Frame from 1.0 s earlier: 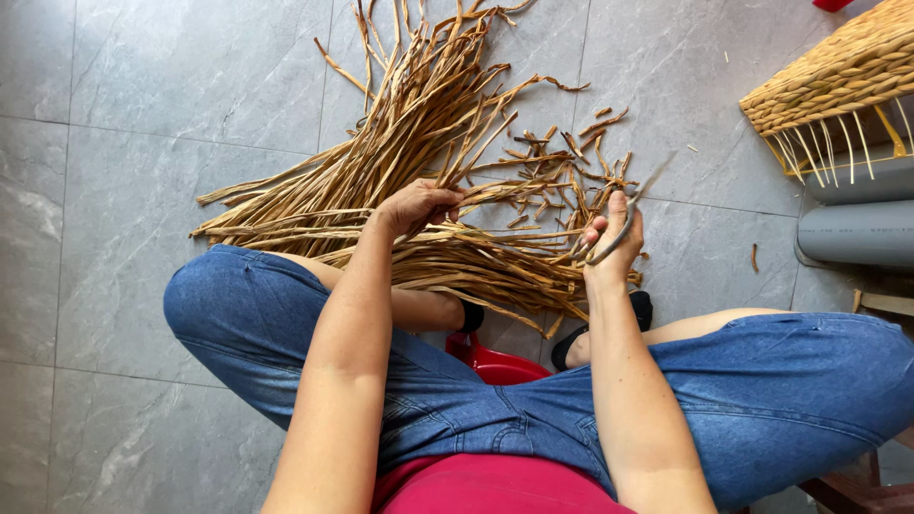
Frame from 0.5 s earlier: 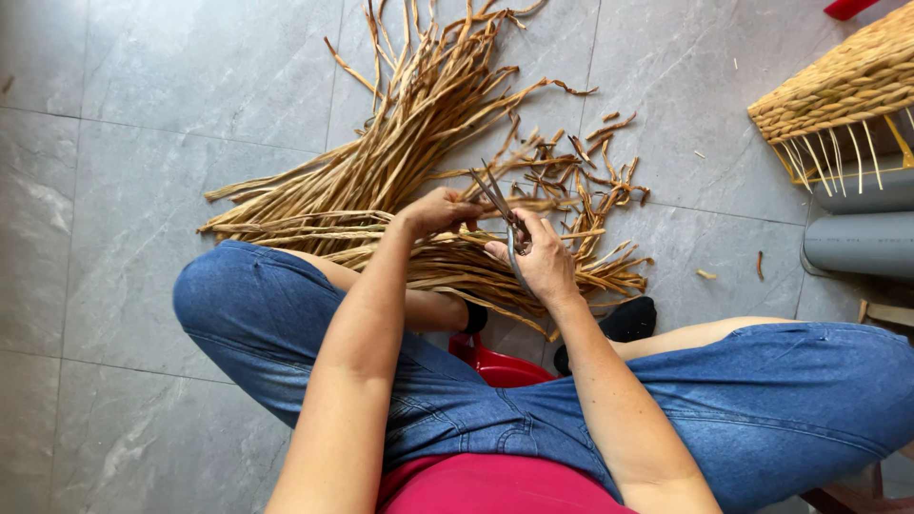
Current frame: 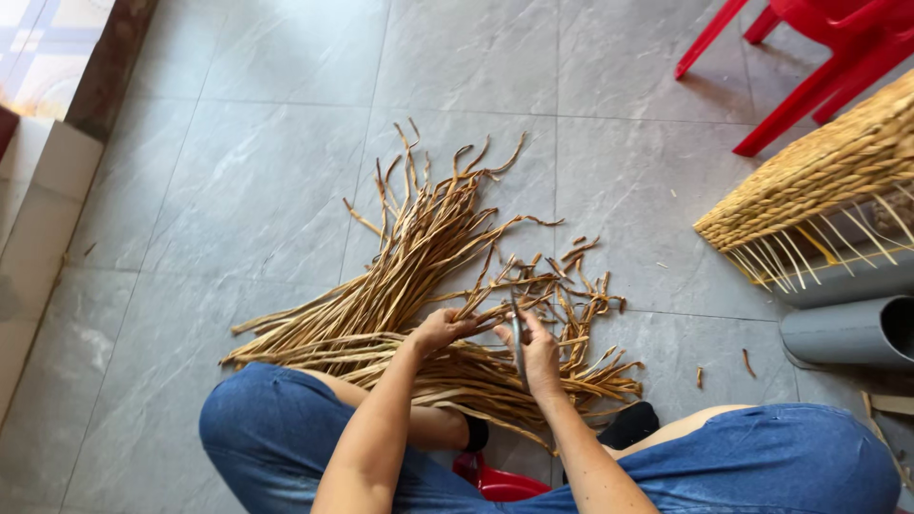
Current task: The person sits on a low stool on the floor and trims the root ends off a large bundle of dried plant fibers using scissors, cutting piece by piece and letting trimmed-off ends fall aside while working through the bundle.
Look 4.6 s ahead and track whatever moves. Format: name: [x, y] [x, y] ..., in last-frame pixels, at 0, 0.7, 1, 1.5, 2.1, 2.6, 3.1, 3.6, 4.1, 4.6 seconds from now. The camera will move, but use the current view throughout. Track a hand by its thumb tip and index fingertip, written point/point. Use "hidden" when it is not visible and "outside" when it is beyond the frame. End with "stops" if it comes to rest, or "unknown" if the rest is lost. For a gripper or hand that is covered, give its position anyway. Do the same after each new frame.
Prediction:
metal scissors: [517, 331] [490, 359] [491, 391] [496, 399] [496, 401] [490, 383] [490, 370] [488, 340] [510, 354] [489, 339]
small bunch of dried fibers: hidden hidden hidden hidden [393, 288] [403, 308] [408, 305] [419, 311] [418, 311] [411, 314]
left hand: [493, 318]/[495, 313] [485, 384]/[453, 365] [458, 314]/[448, 310] [419, 281]/[382, 248] [411, 272]/[399, 261] [441, 311]/[439, 299] [447, 297]/[438, 288] [452, 309]/[464, 318] [450, 300]/[456, 311] [451, 300]/[466, 312]
right hand: [490, 324]/[506, 311] [486, 373]/[486, 351] [490, 400]/[489, 392] [500, 412]/[499, 400] [498, 409]/[495, 392] [483, 389]/[480, 370] [482, 378]/[485, 359] [486, 349]/[487, 312] [497, 368]/[514, 344] [480, 363]/[495, 330]

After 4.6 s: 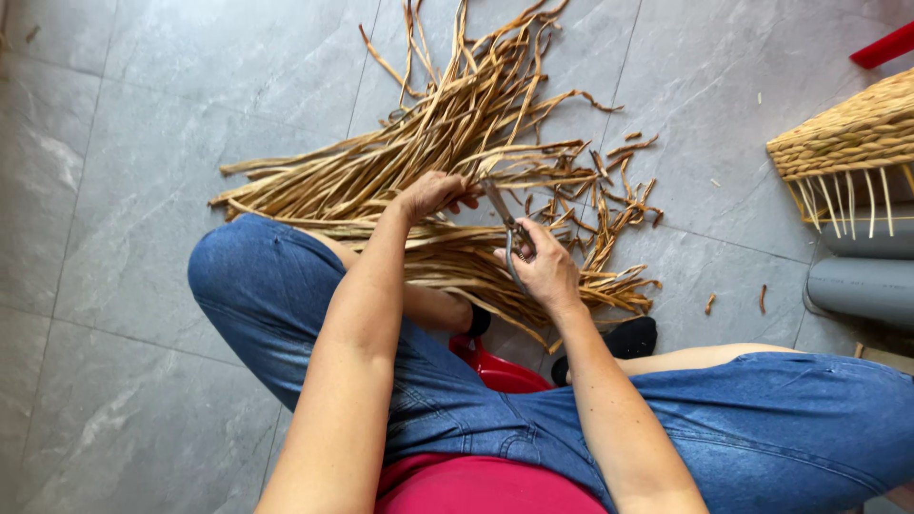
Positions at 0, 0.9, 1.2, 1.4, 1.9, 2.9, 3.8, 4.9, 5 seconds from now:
metal scissors: [510, 228] [510, 218] [506, 236] [500, 233] [493, 232] [589, 241] [511, 247] [508, 248] [522, 246]
small bunch of dried fibers: [428, 186] [433, 186] [432, 185] [430, 188] [434, 202] [456, 182] stops
left hand: [477, 178]/[490, 194] [476, 177]/[487, 203] [480, 169]/[485, 192] [486, 172]/[490, 192] [485, 197]/[487, 210] [515, 177]/[511, 186] [512, 172]/[511, 182] [507, 171]/[506, 186] [505, 168]/[506, 183]
right hand: [496, 252]/[517, 220] [485, 228]/[507, 206] [492, 259]/[513, 230] [486, 261]/[508, 226] [478, 255]/[499, 221] [569, 247]/[576, 232] [494, 251]/[503, 238] [487, 253]/[497, 238] [499, 247]/[504, 236]

